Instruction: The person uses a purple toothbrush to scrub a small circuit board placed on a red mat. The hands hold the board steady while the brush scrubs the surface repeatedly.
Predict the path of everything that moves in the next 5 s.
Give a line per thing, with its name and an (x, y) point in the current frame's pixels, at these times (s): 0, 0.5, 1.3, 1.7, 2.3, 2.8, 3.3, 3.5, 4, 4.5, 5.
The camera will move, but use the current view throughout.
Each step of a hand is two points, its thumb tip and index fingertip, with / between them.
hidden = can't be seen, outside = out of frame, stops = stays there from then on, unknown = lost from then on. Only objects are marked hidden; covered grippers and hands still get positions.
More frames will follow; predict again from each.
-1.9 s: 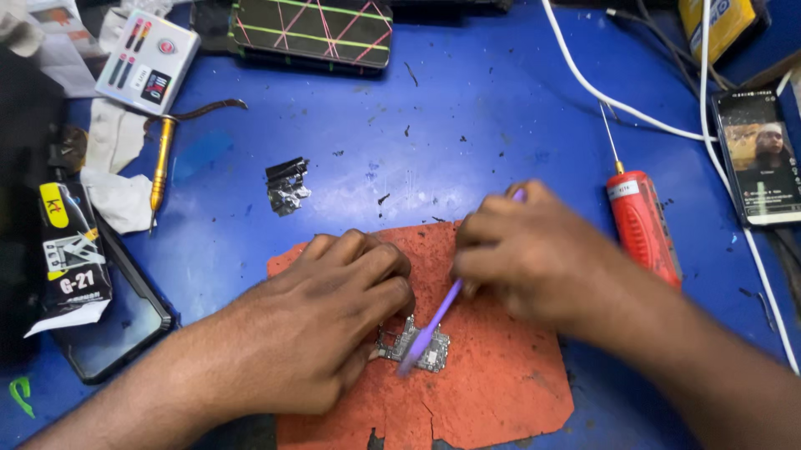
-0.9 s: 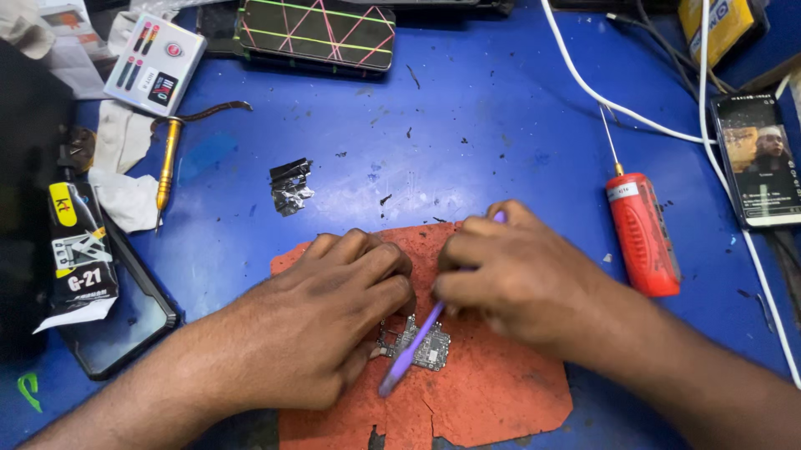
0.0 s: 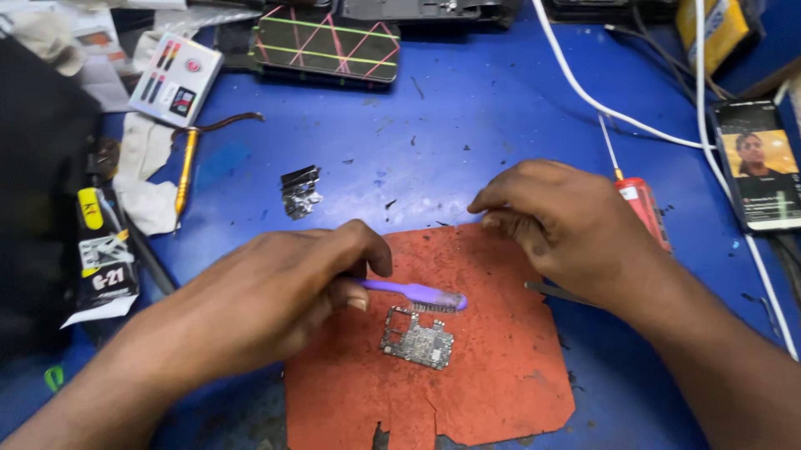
purple toothbrush: (378, 286) (353, 299) (354, 288) (366, 304) (373, 313) (366, 306) (349, 288) (347, 301) (364, 324) (340, 297) (341, 300)
left hand: (353, 297)/(369, 265) (369, 318)/(366, 313) (362, 308)/(371, 302) (369, 320)/(376, 319) (391, 325)/(393, 322) (377, 318)/(382, 312) (364, 324)/(372, 304) (368, 323)/(374, 312) (378, 330)/(382, 327) (353, 317)/(362, 311) (353, 322)/(362, 316)
right hand: (499, 218)/(479, 205) (464, 268)/(446, 255) (445, 293)/(439, 273) stops

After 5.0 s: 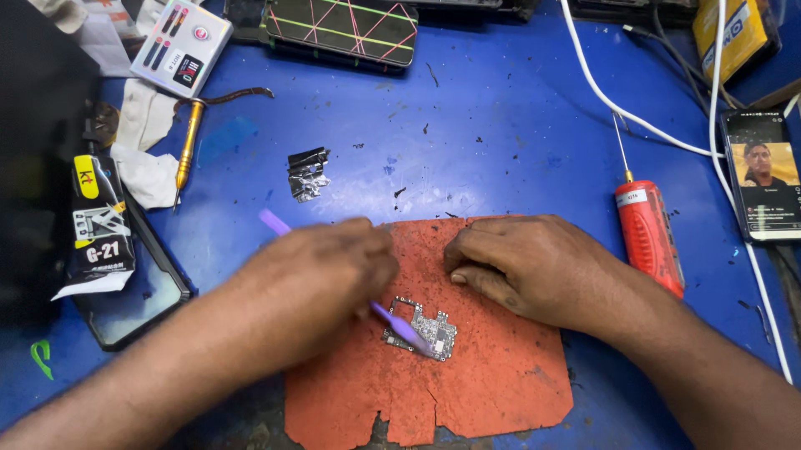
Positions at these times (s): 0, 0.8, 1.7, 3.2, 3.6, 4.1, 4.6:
purple toothbrush: (352, 286) (353, 309) (339, 316) (356, 300) (356, 294) (359, 295) (348, 279)
left hand: (363, 309)/(373, 303) (371, 317)/(379, 316) (348, 324)/(360, 321) (375, 305)/(378, 302) (383, 301)/(383, 301) (384, 305)/(384, 302) (373, 302)/(372, 294)

